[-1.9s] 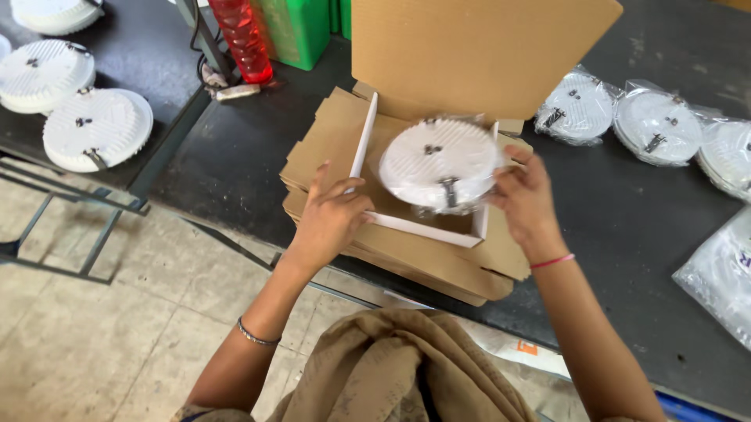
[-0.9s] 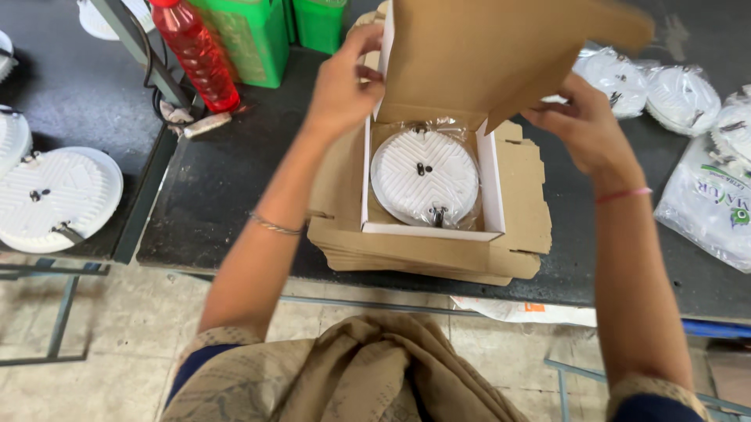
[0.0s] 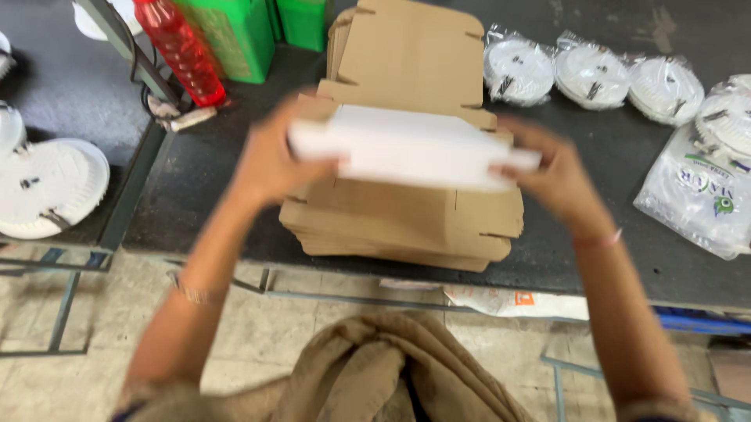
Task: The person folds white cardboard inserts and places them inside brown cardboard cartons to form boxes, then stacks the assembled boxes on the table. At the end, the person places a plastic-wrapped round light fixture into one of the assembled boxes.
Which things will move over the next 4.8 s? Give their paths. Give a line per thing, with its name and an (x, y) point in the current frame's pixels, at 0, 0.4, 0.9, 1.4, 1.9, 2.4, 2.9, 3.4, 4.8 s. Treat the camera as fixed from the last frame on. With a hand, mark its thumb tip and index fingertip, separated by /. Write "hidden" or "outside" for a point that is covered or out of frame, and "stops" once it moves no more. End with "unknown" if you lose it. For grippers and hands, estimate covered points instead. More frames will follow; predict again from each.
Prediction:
white and brown cardboard box: (413, 148) (412, 75) (419, 69) (425, 71) (420, 75) (415, 83) (524, 87) outside outside
thin white cardboard strip: hidden hidden hidden hidden (503, 102) (505, 102) (588, 128) (701, 341) hidden
left hand: (337, 162)/(322, 102) (350, 30)/(332, 14) outside outside (358, 71)/(339, 36) (371, 82)/(334, 18) (490, 113)/(483, 48) outside outside
right hand: (492, 171)/(497, 121) (519, 60)/(527, 39) (524, 14)/(530, 2) (531, 32)/(541, 1) (501, 85)/(517, 51) (480, 101)/(493, 107) (587, 130)/(588, 137) (717, 353)/(705, 337) outside

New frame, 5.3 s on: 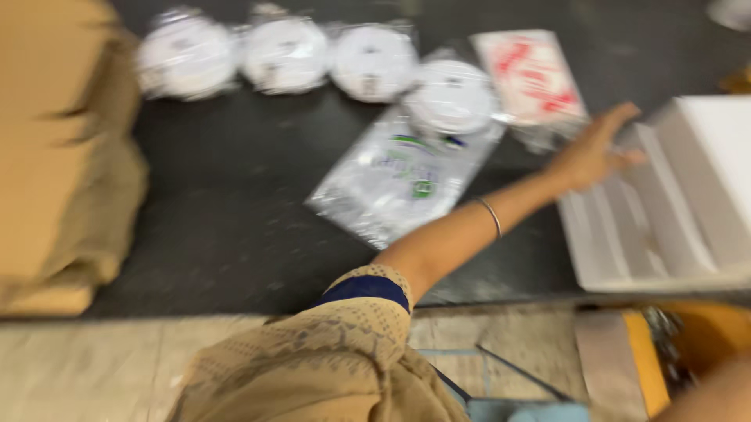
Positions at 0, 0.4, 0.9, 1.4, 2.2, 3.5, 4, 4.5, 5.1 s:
white and brown cardboard box: (41, 147) (41, 147) (66, 156) (24, 181) (48, 160) (104, 169) (75, 174) (9, 186) outside
left hand: (649, 156)/(642, 99) (317, 203)/(310, 161) outside outside outside outside outside outside outside

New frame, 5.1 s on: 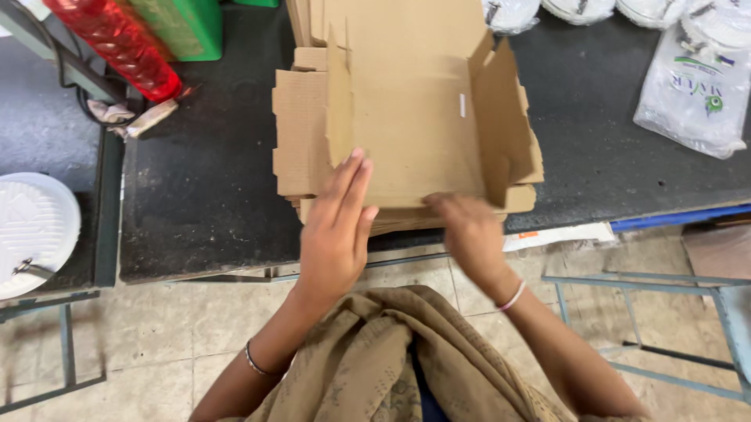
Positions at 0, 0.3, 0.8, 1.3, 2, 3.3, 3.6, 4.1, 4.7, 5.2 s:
left hand: (356, 202)/(351, 164) (297, 64)/(301, 56) (318, 13)/(355, 27) (306, 31)/(323, 49) (307, 40)/(318, 59) (312, 56)/(326, 56) (349, 78)/(336, 59) (360, 89)/(331, 67) (344, 103)/(321, 84) (351, 104)/(318, 88)
right hand: (454, 208)/(429, 195) (458, 183)/(451, 179) (450, 193)/(441, 189) (443, 207)/(435, 199) (473, 87)/(461, 64) (431, 191)/(430, 179) (425, 194)/(423, 180) (397, 200)/(418, 168) (389, 226)/(424, 189) (377, 204)/(395, 179)

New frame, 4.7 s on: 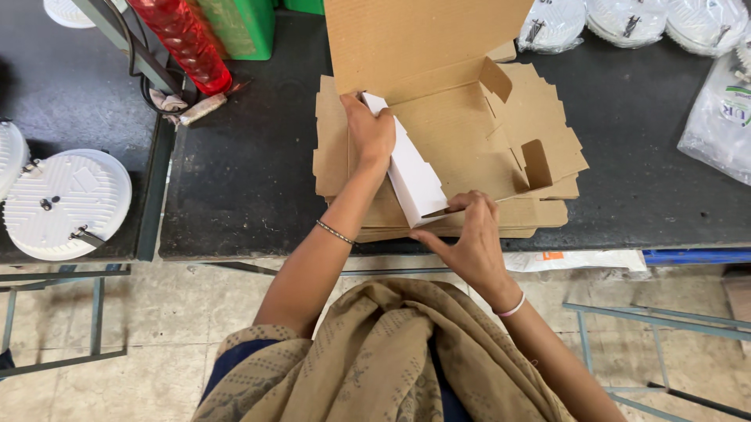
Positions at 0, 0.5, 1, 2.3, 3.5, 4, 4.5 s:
white and brown cardboard box: (452, 123) (448, 123) (468, 116) (453, 99) (443, 101) (444, 102) (438, 98)
left hand: (381, 109)/(361, 90) (388, 110)/(359, 93) (430, 182)/(430, 166) (526, 174)/(529, 169) (432, 193)/(417, 178) (419, 179)/(414, 176) (411, 155)/(405, 127)
right hand: (416, 231)/(453, 199) (406, 208)/(426, 186) (460, 204)/(464, 190) (594, 158)/(593, 126) (517, 169)/(486, 148) (528, 173)/(492, 141) (493, 137)/(473, 115)

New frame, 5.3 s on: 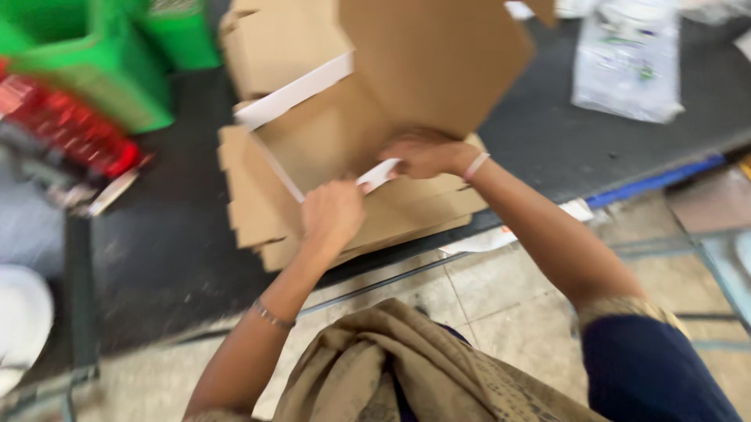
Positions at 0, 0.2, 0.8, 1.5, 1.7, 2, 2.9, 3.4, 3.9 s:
white and brown cardboard box: (346, 123) (331, 122) (357, 115) (366, 112) (366, 112) (366, 112) (371, 102) (377, 147) (373, 134)
plastic-wrapped round light fixture: outside outside outside (536, 12) outside (381, 101) (376, 141) hidden hidden
left hand: (364, 187)/(351, 194) (390, 192)/(373, 184) (400, 191)/(402, 168) (372, 210)/(345, 188) (332, 191)/(310, 171) (302, 175)/(285, 154) (289, 20)/outside (310, 160)/(316, 140) (348, 212)/(324, 154)
right hand: (391, 180)/(384, 166) (395, 158)/(388, 142) (493, 55)/(498, 32) (530, 8)/outside (577, 3)/outside (432, 127)/(416, 90) (427, 7)/outside (458, 134)/(435, 111) (443, 187)/(433, 131)

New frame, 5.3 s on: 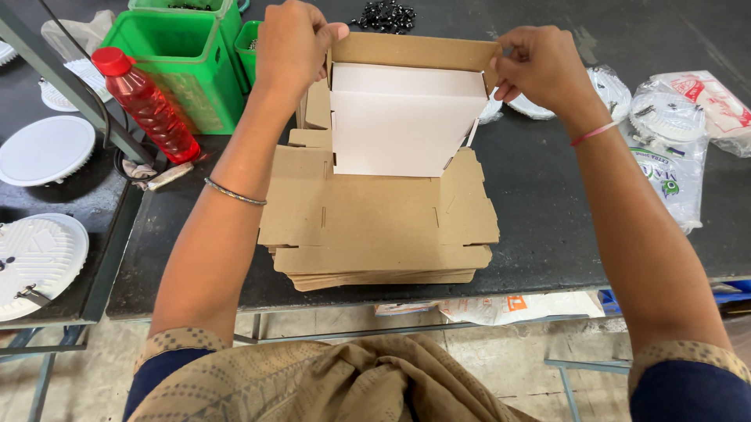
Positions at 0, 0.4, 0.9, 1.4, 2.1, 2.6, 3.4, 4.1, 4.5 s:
left hand: (347, 28)/(325, 49) (351, 27)/(329, 47) (352, 27)/(331, 42) (350, 16)/(331, 33) (356, 29)/(336, 41) (342, 47)/(336, 37) (350, 63)/(337, 39) (347, 125)/(339, 79) (360, 111)/(334, 83)
right hand: (496, 60)/(492, 57) (500, 63)/(499, 60) (500, 78)/(504, 59) (500, 81)/(503, 62) (501, 86)/(503, 67) (501, 80)/(503, 61) (498, 82)/(501, 64) (476, 116)/(487, 85) (479, 110)/(498, 103)

